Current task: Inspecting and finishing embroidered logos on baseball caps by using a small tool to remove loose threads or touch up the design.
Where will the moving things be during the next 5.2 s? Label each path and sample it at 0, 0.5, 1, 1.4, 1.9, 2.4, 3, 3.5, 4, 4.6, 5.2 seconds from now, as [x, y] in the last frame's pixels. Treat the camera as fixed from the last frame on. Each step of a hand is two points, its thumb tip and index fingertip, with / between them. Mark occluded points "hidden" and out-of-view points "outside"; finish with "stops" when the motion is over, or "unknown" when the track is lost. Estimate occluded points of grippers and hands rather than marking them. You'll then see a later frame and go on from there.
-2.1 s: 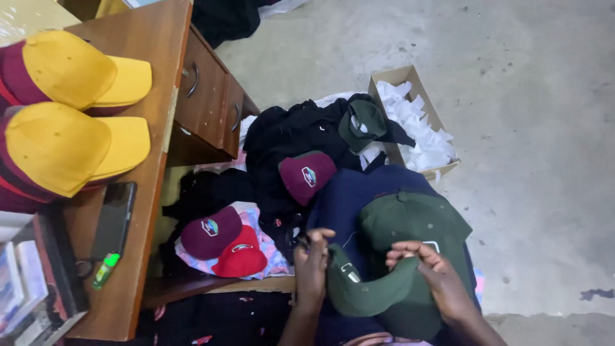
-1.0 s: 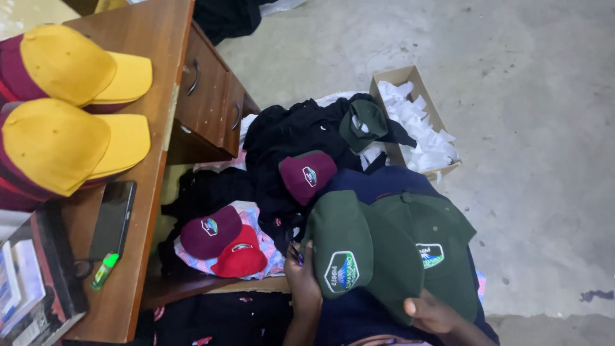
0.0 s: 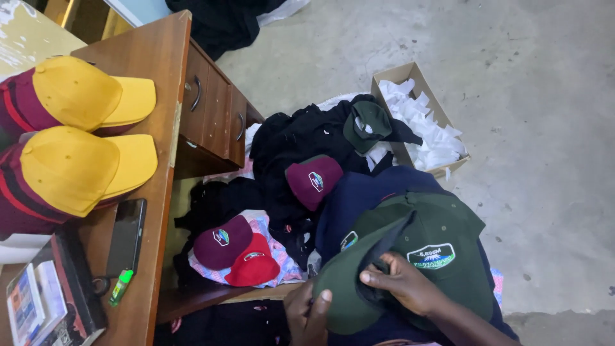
dark green cap with embroidered logo: [356, 271] [338, 254] [366, 257] [362, 250] [372, 253] [426, 208] [371, 202] [368, 237] [374, 243] stops
small purple thread snips: hidden hidden hidden hidden [341, 272] [342, 247] [313, 242] [287, 238] [315, 278] [318, 276] [317, 274]
left hand: [327, 299]/[332, 280] [315, 289]/[317, 277] [357, 329]/[358, 304] [384, 289]/[378, 253] [353, 266]/[341, 240] [340, 228]/[344, 220] [335, 202]/[335, 203] [293, 240]/[284, 234] [328, 284]/[326, 261] [330, 278]/[323, 260] [329, 276]/[328, 264]
right hand: [366, 278]/[366, 269] [367, 274]/[348, 251] [400, 246]/[371, 242] [393, 293]/[370, 273] [410, 266]/[390, 256] [435, 289]/[395, 261] [403, 227]/[374, 206] [414, 282]/[394, 259] [436, 284]/[411, 262] [441, 285]/[411, 256] [438, 289]/[405, 261]

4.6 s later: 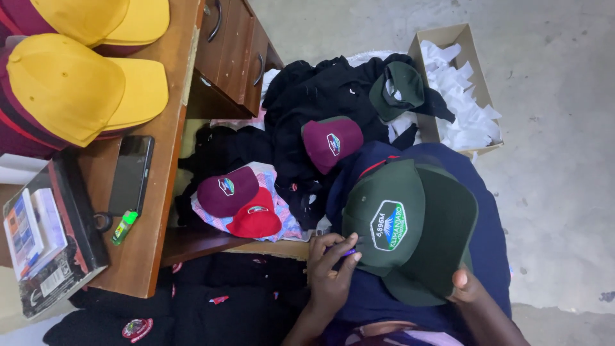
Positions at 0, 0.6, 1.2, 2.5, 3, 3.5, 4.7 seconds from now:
dark green cap with embroidered logo: [406, 226] [408, 228] [410, 229] [408, 224] [407, 224] [404, 223] [393, 226]
small purple thread snips: [348, 252] [347, 250] [352, 247] [353, 237] [354, 235] [356, 234] [361, 245]
left hand: [360, 256]/[357, 238] [358, 254]/[360, 242] [362, 252]/[361, 234] [354, 248]/[365, 239] [361, 244]/[369, 232] [360, 243]/[370, 232] [377, 257]/[374, 238]
right hand: [464, 280]/[433, 244] [464, 283]/[430, 249] [466, 287]/[432, 245] [463, 269]/[438, 241] [462, 269]/[434, 237] [459, 268]/[430, 241] [420, 279]/[405, 235]

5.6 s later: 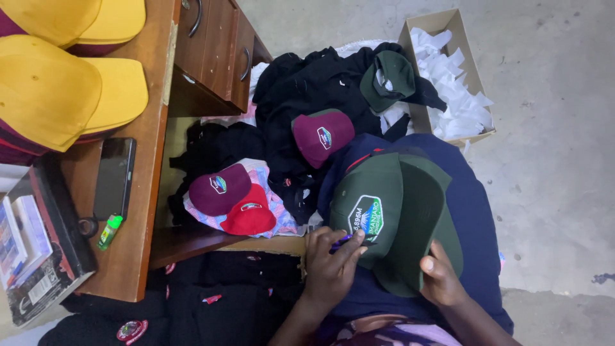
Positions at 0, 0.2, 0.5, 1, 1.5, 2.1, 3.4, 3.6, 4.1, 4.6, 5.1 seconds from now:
dark green cap with embroidered logo: [384, 216] [389, 215] [391, 217] [387, 216] [386, 215] [383, 216] [382, 227] [382, 226] [380, 227] [383, 229] [386, 227]
small purple thread snips: [349, 238] [349, 238] [348, 237] [347, 236] [348, 236] [347, 237] [353, 230] [353, 230] [343, 233] [355, 314] [319, 229]
left hand: [361, 249]/[362, 232] [363, 249]/[361, 231] [364, 248]/[361, 231] [359, 248]/[360, 231] [356, 245]/[361, 230] [356, 243]/[361, 231] [363, 237]/[360, 220] [362, 236]/[360, 221] [354, 237]/[354, 223] [373, 328]/[389, 332] [327, 225]/[326, 201]
right hand: [423, 262]/[401, 230] [423, 262]/[402, 231] [423, 262]/[402, 232] [423, 262]/[403, 234] [423, 261]/[403, 235] [424, 263]/[401, 238] [409, 298]/[388, 248] [404, 305]/[385, 253] [409, 302]/[389, 251] [420, 291]/[400, 252] [430, 283]/[421, 253]

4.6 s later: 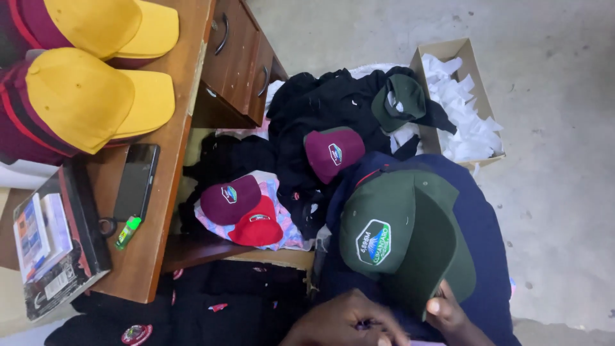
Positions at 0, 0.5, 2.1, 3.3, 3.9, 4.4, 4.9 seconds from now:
dark green cap with embroidered logo: [394, 238] [396, 240] [202, 316] [213, 219] [280, 211] stops
dark green cap with embroidered logo: [456, 235] [456, 235] [456, 235] [386, 236] [400, 238] [426, 231] [411, 233]
small purple thread snips: [365, 325] [331, 241] [179, 280] hidden hidden hidden [364, 241]
left hand: [383, 339]/[399, 344] [339, 237]/[338, 214] [193, 275]/[201, 255] [265, 213]/[268, 211] [363, 225]/[360, 200] [360, 248]/[355, 217] [365, 246]/[368, 242]
right hand: [431, 307]/[411, 269] [441, 302]/[432, 271] [437, 253]/[450, 215] [439, 268]/[464, 228] [464, 265]/[460, 244] [450, 280]/[427, 255] [439, 299]/[428, 252]

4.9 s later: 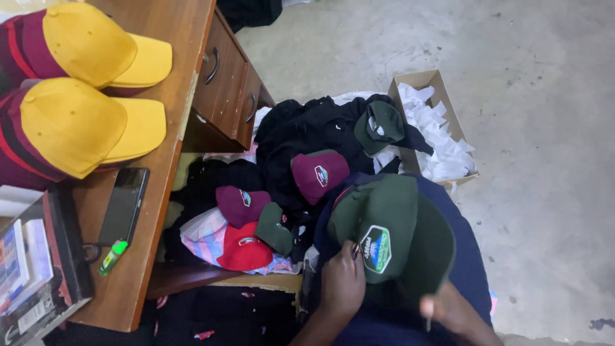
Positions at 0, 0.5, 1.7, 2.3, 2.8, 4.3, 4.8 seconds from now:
small purple thread snips: [356, 251] [347, 250] [349, 236] [358, 237] [361, 243] stops
left hand: [356, 256]/[359, 252] [359, 260]/[363, 233] [357, 243]/[364, 231] [365, 242]/[370, 229] [372, 254]/[372, 230] stops
right hand: [429, 307]/[417, 260] [437, 250]/[414, 238] [449, 248]/[420, 240] [451, 251]/[425, 237] [444, 272]/[415, 249] [417, 313]/[405, 267] [419, 310]/[404, 265]

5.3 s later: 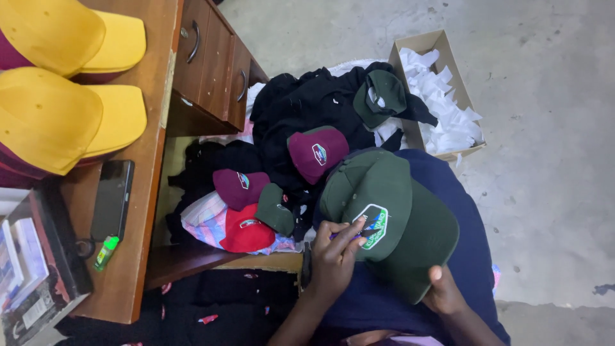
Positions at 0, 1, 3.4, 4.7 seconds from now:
small purple thread snips: [352, 234] [352, 243] [352, 232] [332, 239]
left hand: [362, 242]/[362, 220] [357, 255]/[366, 238] [350, 240]/[363, 230] [340, 236]/[350, 223]
right hand: [435, 273]/[409, 242] [451, 258]/[424, 237] unknown

